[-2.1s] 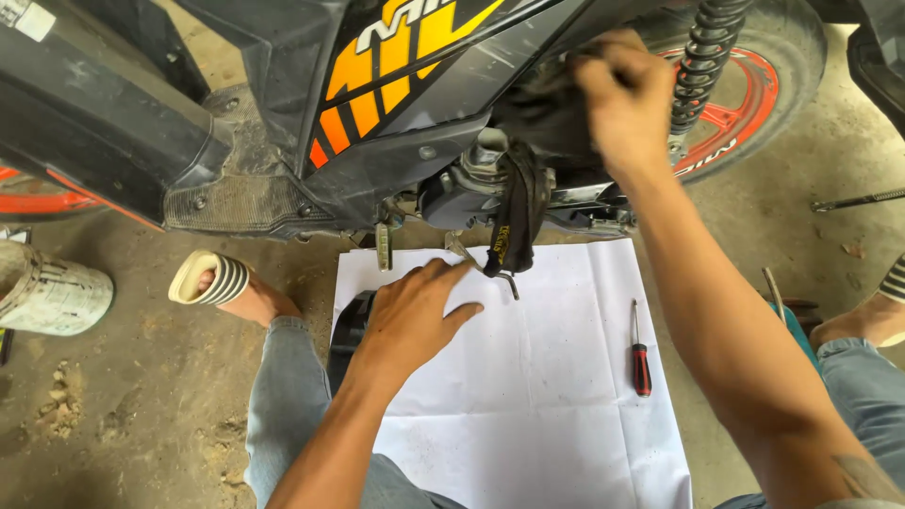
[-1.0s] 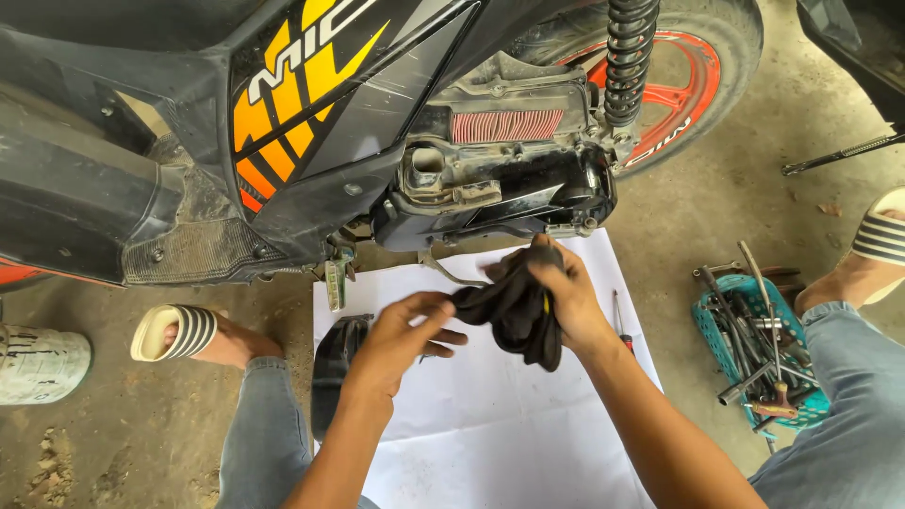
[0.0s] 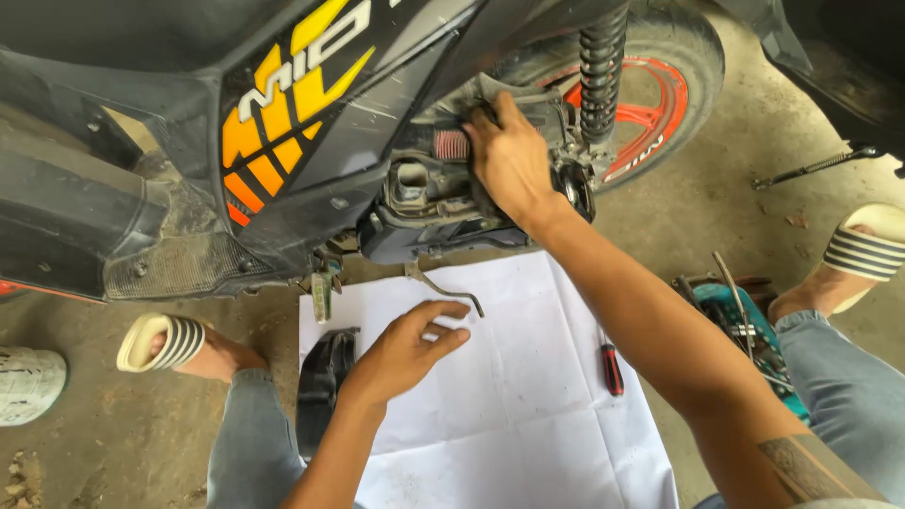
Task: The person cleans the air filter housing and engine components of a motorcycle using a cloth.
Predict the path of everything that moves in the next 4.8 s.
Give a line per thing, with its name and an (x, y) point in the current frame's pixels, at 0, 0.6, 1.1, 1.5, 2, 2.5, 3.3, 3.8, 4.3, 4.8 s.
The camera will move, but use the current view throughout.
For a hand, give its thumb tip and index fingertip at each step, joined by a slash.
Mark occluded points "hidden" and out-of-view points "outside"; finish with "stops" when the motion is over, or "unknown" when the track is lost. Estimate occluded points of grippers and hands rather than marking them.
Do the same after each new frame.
black cleaning cloth: (492, 153) (551, 156) (549, 176) (532, 178) (550, 178) (532, 181) (487, 126) (452, 127) (435, 129) (426, 148)
left hand: (463, 333)/(463, 309) (447, 350)/(448, 327) (470, 356)/(468, 324) (459, 360)/(460, 329) (443, 362)/(444, 333) (456, 354)/(457, 323) (461, 378)/(458, 339) (455, 391)/(456, 350) (461, 397)/(462, 354) (463, 392)/(466, 349)
right hand: (468, 131)/(465, 113) (547, 124)/(551, 105) (546, 147)/(548, 137) (531, 158)/(533, 151) (556, 152)/(550, 131) (544, 155)/(545, 150) (483, 140)/(450, 102) (457, 146)/(435, 105) (444, 149)/(431, 103) (432, 170)/(438, 157)

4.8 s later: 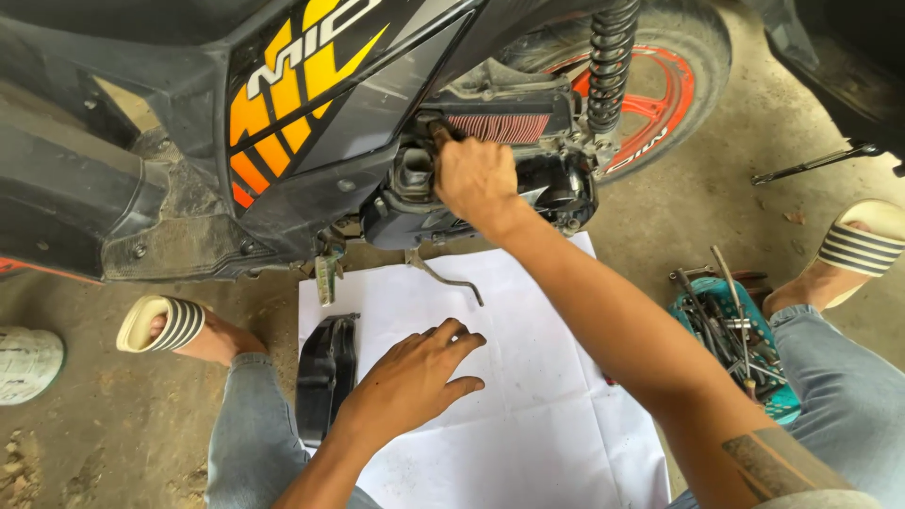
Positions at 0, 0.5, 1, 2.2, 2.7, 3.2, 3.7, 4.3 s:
black cleaning cloth: (443, 141) (438, 194) (448, 189) (521, 128) (509, 126) (507, 130) (574, 164) (562, 166)
right hand: (448, 164)/(454, 150) (423, 158)/(433, 163) (432, 155)/(453, 144) (535, 122)/(539, 96) (509, 136)/(520, 88) (513, 142)/(513, 95) (584, 150)/(585, 145) (581, 143)/(582, 132)

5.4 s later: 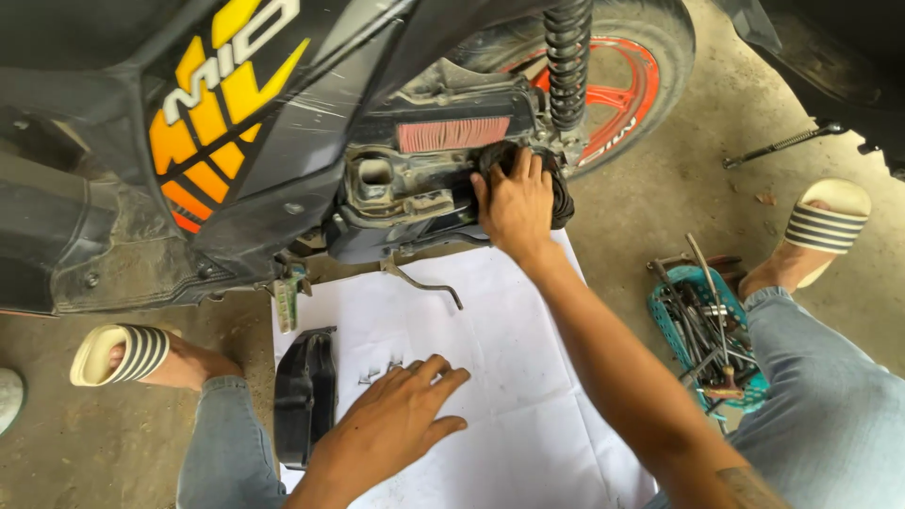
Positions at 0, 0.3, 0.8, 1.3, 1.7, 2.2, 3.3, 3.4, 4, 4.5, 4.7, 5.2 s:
black cleaning cloth: (520, 177) (493, 186) (498, 199) (504, 196) (501, 209) (487, 207) (455, 206) (420, 182) (412, 187) (441, 194) (452, 203) (473, 206)
left hand: (457, 428)/(461, 379) (449, 442)/(455, 393) (445, 449)/(449, 401) (444, 453)/(451, 404) (461, 446)/(467, 400) (461, 422)/(466, 380) (448, 445)/(454, 396) (454, 456)/(460, 407) (444, 467)/(450, 417) (448, 469)/(454, 421) (441, 467)/(447, 415) (450, 469)/(457, 424)
right hand: (482, 180)/(500, 172) (500, 177)/(515, 178) (501, 187)/(511, 186) (512, 178)/(530, 177) (502, 181)/(512, 192) (476, 183)/(495, 183) (448, 195)/(441, 170) (432, 196)/(405, 186) (435, 196)/(404, 182) (461, 193)/(410, 183) (465, 190)/(421, 173) (479, 192)/(446, 175)

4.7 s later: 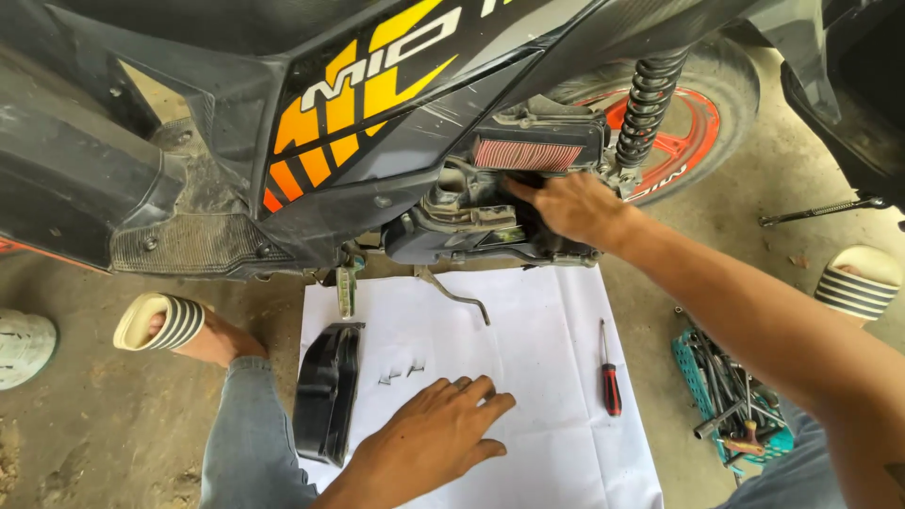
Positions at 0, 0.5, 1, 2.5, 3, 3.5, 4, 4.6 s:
black cleaning cloth: (526, 201) (542, 208) (554, 207) (586, 197) (568, 220) (573, 223) (634, 216) (621, 217)
left hand: (496, 442)/(505, 397) (504, 446)/(513, 406) (511, 446)/(520, 402) (502, 434)/(510, 392) (516, 441)/(526, 400) (503, 439)/(514, 395) (498, 428)/(508, 387) (507, 422)/(515, 383)
right hand: (542, 190)/(502, 168) (551, 195)/(520, 174) (570, 198)/(519, 181) (573, 197)/(571, 172) (559, 201)/(541, 185) (561, 204)/(558, 185) (646, 217)/(642, 190) (618, 193)/(616, 182)

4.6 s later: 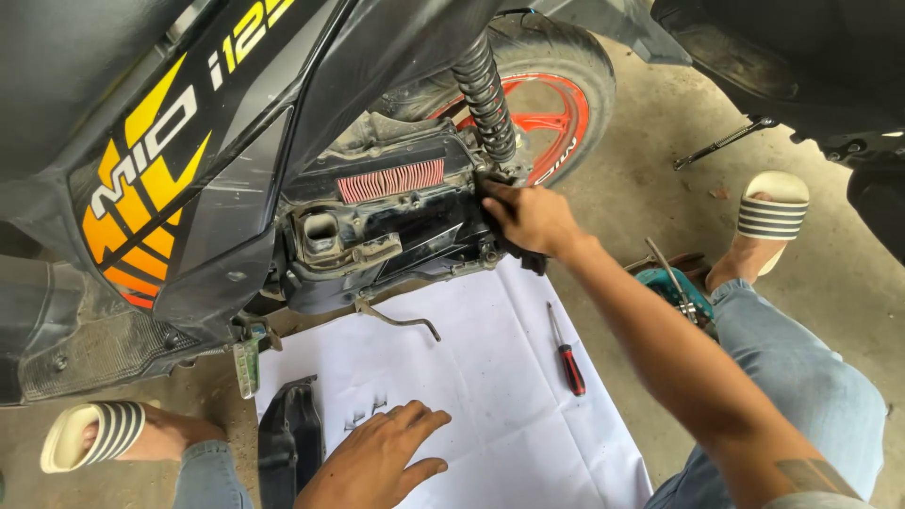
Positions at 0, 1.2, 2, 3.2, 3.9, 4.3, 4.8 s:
black cleaning cloth: (509, 223) (401, 268) (407, 252) (409, 275) (350, 321) (402, 328) (347, 325)
left hand: (439, 467)/(443, 421) (441, 486)/(440, 441) (436, 498)/(435, 450) (432, 497)/(430, 456) outside/(444, 470) stops
right hand: (497, 203)/(497, 191) (377, 252)/(377, 235) (383, 249)/(371, 248) (379, 257)/(365, 254) (305, 277)/(313, 282) (372, 293)/(357, 255) (339, 300)/(332, 260)

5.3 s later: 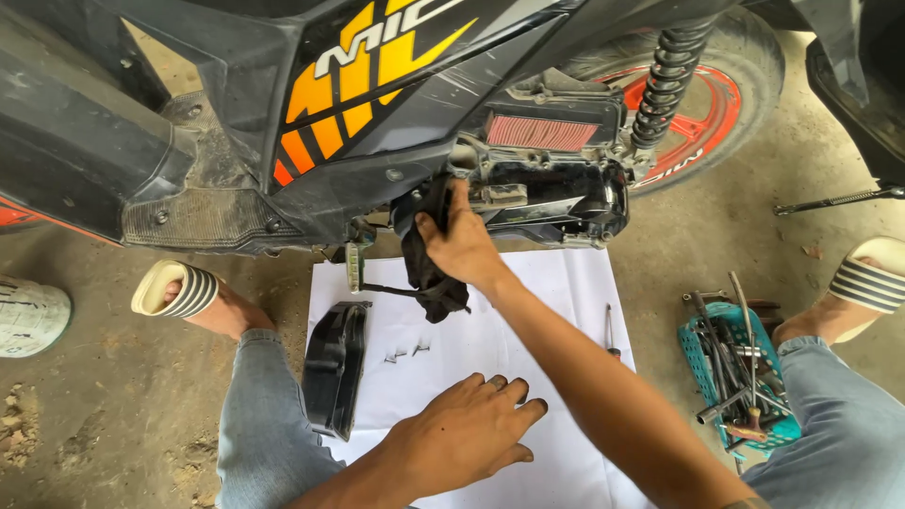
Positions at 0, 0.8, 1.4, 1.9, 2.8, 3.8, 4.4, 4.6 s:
black cleaning cloth: (428, 257) (441, 239) (491, 315) (477, 326) (436, 231) (446, 228) (444, 224) (464, 244)
left hand: (523, 453)/(527, 415) (515, 436)/(521, 399) (502, 309)/(471, 281) (479, 290)/(477, 278) (410, 175)/(405, 182) (418, 159)/(395, 163) (407, 186)/(396, 182) (420, 171)/(401, 170)
right hand: (428, 221)/(442, 189) (433, 242)/(433, 199) (478, 344)/(483, 279) (489, 289)/(490, 279) (446, 205)/(443, 220) (466, 198)/(462, 214) (453, 219)/(454, 226) (479, 220)/(478, 228)

